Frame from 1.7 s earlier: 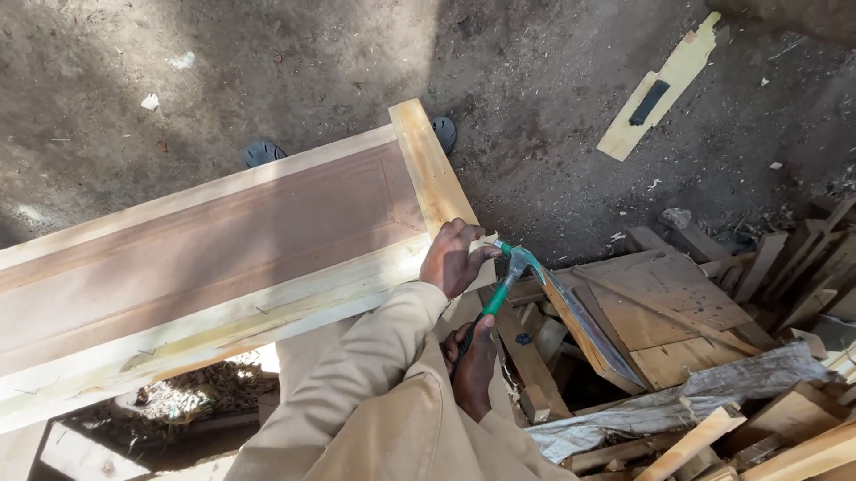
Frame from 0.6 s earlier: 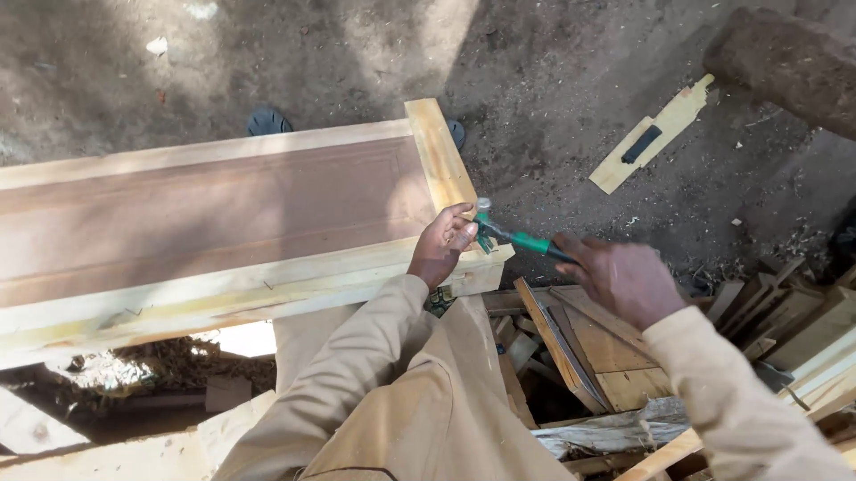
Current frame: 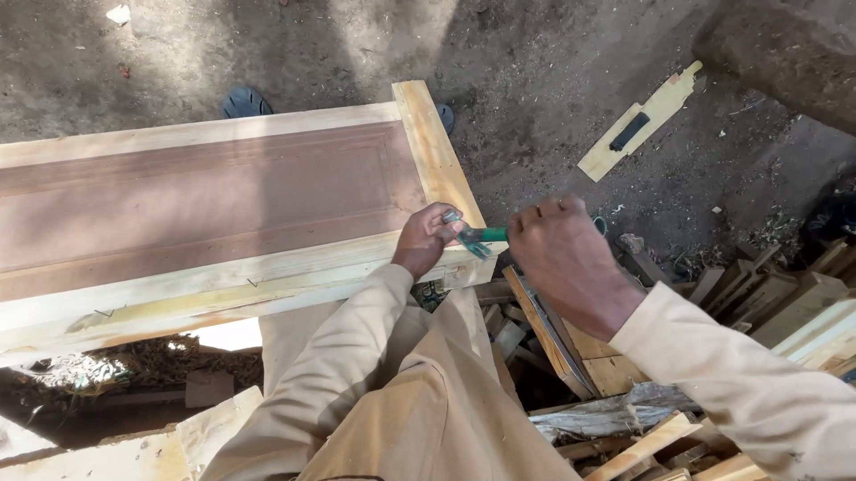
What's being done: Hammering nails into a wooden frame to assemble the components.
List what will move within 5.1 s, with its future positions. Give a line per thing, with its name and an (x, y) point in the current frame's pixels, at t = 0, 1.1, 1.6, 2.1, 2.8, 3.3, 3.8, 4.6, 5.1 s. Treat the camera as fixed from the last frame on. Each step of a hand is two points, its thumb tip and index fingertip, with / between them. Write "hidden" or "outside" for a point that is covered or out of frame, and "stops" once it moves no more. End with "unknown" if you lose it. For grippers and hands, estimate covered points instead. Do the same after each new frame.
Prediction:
green claw hammer: (492, 234) (473, 240) (509, 227) (499, 242) (494, 245) (502, 233) (526, 197) (547, 194) (555, 218)
wooden frame with brown panel: (214, 214) (214, 214) (214, 214) (214, 214) (214, 214) (214, 214) (214, 214) (217, 199) (227, 196)
left hand: (463, 219)/(462, 210) (455, 228)/(457, 212) (468, 218)/(468, 209) (466, 236)/(471, 221) (464, 242)/(470, 225) (474, 229)/(472, 217) (483, 201)/(474, 209) (470, 256)/(456, 236) (473, 253)/(457, 237)
right hand: (534, 237)/(534, 231) (529, 255)/(514, 240) (546, 228)/(585, 233) (567, 261)/(544, 240) (545, 278)/(539, 250) (548, 245)/(555, 238) (550, 195)/(596, 192) (565, 245)/(562, 238) (566, 269)/(572, 217)

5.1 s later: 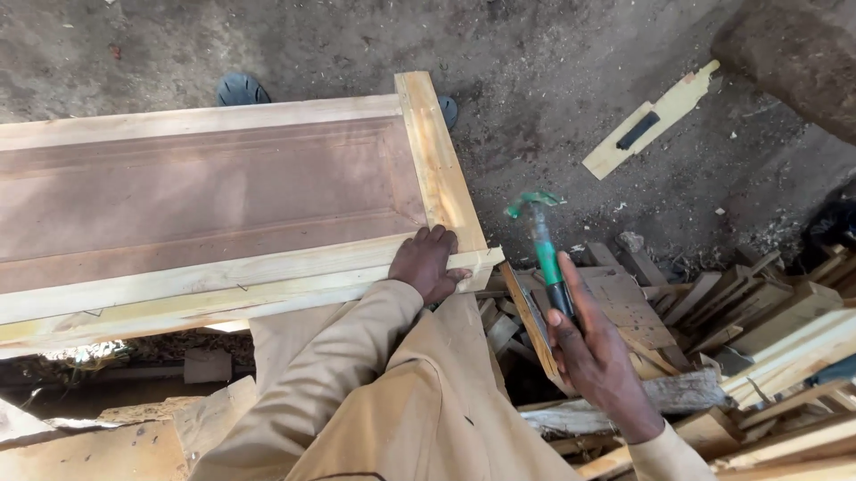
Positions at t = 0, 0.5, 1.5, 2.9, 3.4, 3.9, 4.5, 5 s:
green claw hammer: (546, 257) (524, 271) (520, 275) (528, 262) (511, 285) (352, 202) (233, 195) (219, 204)
wooden frame with brown panel: (221, 211) (214, 213) (211, 215) (200, 211) (198, 205) (46, 237) (40, 224) (48, 205)
left hand: (466, 271)/(450, 254) (466, 273)/(450, 256) (468, 275)/(450, 259) (459, 286)/(447, 255) (456, 278)/(444, 232) (289, 298)/(273, 265) (128, 283)/(100, 261) (93, 294)/(64, 213)
right hand: (553, 312)/(563, 254) (537, 318)/(533, 271) (533, 324)/(529, 276) (542, 326)/(533, 279) (542, 322)/(531, 284) (370, 263)/(388, 256) (255, 246)/(276, 237) (237, 249)/(262, 237)

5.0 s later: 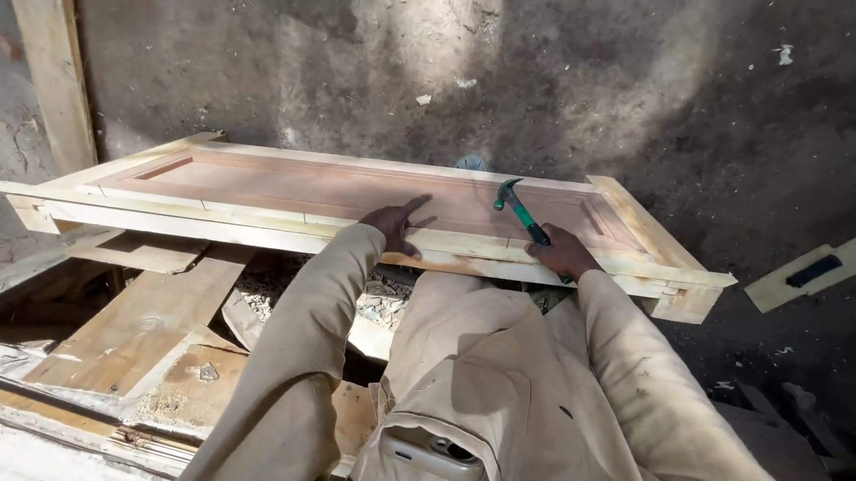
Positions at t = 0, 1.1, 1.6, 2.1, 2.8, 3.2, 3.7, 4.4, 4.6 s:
green claw hammer: (523, 215) (577, 184) (662, 152) (712, 176) (676, 236) (665, 229) (693, 213) (684, 219) (647, 238)
wooden frame with brown panel: (374, 203) (407, 178) (428, 155) (458, 173) (466, 179) (469, 178) (473, 180) (458, 177) (459, 174)
left hand: (421, 253)/(422, 201) (416, 203)/(406, 200) (476, 175)/(462, 182) (581, 261)/(568, 244) (579, 271)/(569, 255) (574, 269)/(573, 253) stops
right hand: (527, 246)/(537, 245) (571, 228)/(583, 235) (644, 198)/(658, 206) (690, 222)/(687, 227) (683, 269)/(690, 243) (681, 260)/(676, 240) (693, 270)/(702, 232) (690, 276)/(697, 243) (661, 278)/(652, 251)

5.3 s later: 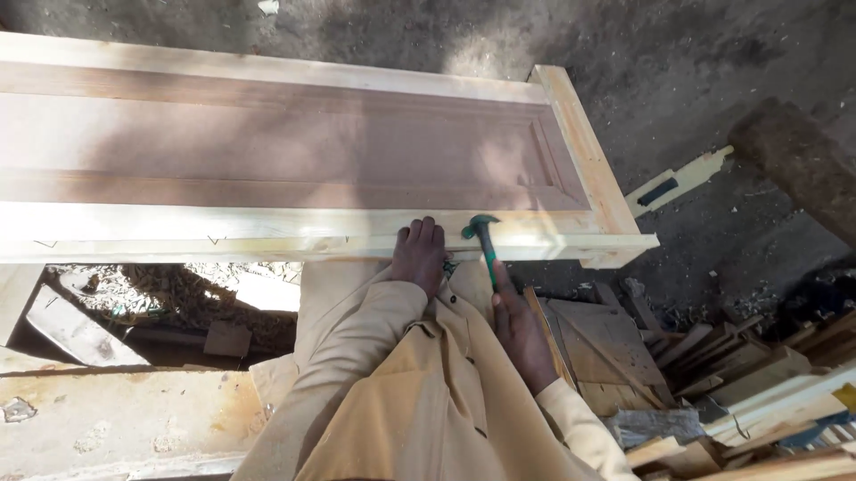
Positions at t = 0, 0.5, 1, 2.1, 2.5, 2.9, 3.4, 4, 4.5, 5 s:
green claw hammer: (488, 254) (510, 235) (478, 246) (342, 264) (353, 258) (339, 269) (369, 243) (362, 240) (354, 241) (374, 219)
wooden frame with brown panel: (294, 155) (292, 150) (242, 159) (236, 171) (235, 171) (234, 172) (240, 167) (235, 163) (259, 167) (222, 163)
left hand: (449, 263)/(438, 242) (451, 260)/(438, 240) (384, 247)/(373, 214) (338, 262)/(329, 245) (343, 262)/(326, 244) (336, 261)/(324, 245) (337, 259)/(324, 241) (331, 253)/(320, 235) (334, 248)/(315, 224) (295, 233)/(287, 219)
right hand: (495, 297)/(485, 279) (512, 296)/(508, 261) (490, 290)/(488, 250) (352, 320)/(350, 274) (352, 319)/(369, 271) (357, 317)/(351, 275) (364, 308)/(366, 262) (365, 305)/(368, 259) (358, 285)/(357, 242) (381, 262)/(389, 216)

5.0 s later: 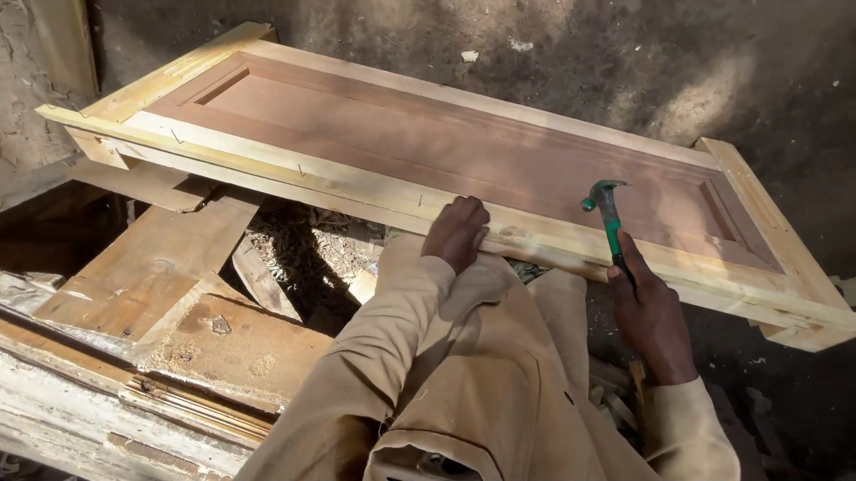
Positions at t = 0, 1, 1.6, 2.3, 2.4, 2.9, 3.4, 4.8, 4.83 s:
green claw hammer: (613, 232) (404, 224) (405, 209) (416, 215) (424, 193) (421, 192) (404, 213) (395, 225) (402, 220)
wooden frame with brown panel: (448, 167) (401, 160) (402, 164) (400, 165) (393, 150) (398, 160) (397, 148) (383, 153) (373, 148)
left hand: (486, 237)/(484, 223) (410, 232)/(401, 215) (410, 236)/(400, 219) (409, 234)/(400, 216) (409, 233)/(401, 215) (406, 231)/(403, 212) (409, 230)/(402, 211) (404, 233)/(393, 205) (401, 237)/(392, 204)
right hand: (617, 271)/(622, 234) (397, 269)/(410, 228) (399, 261)/(408, 221) (417, 257)/(424, 219) (413, 254)/(422, 213) (417, 243)/(423, 202) (416, 250)/(415, 214) (401, 256)/(405, 225) (408, 252)/(412, 223)

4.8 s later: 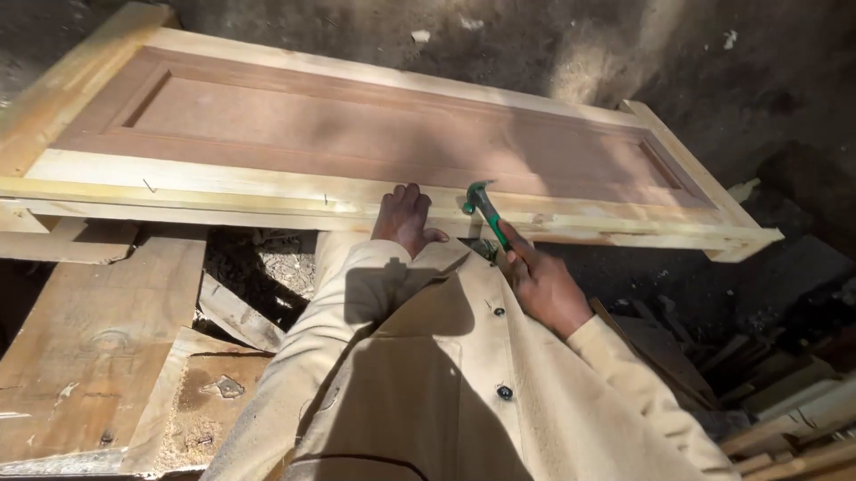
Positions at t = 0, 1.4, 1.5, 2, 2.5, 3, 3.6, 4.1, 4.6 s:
green claw hammer: (494, 219) (436, 180) (417, 175) (308, 195) (320, 163) (319, 187) (315, 196) (352, 149) (336, 161)
wooden frame with brown panel: (395, 144) (393, 152) (393, 148) (382, 143) (372, 132) (373, 126) (371, 138) (367, 131) (374, 136)
left hand: (442, 236)/(425, 203) (321, 206)/(299, 188) (321, 207)/(298, 190) (320, 206)/(298, 186) (321, 214)/(302, 189) (320, 216)/(302, 189) (320, 215)/(300, 188) stops
right hand: (516, 251)/(501, 220) (452, 236)/(447, 191) (433, 235)/(430, 188) (321, 246)/(323, 196) (332, 237)/(333, 183) (339, 239)/(335, 194) (331, 236)/(327, 192) (348, 226)/(349, 182) (353, 218)/(351, 176)

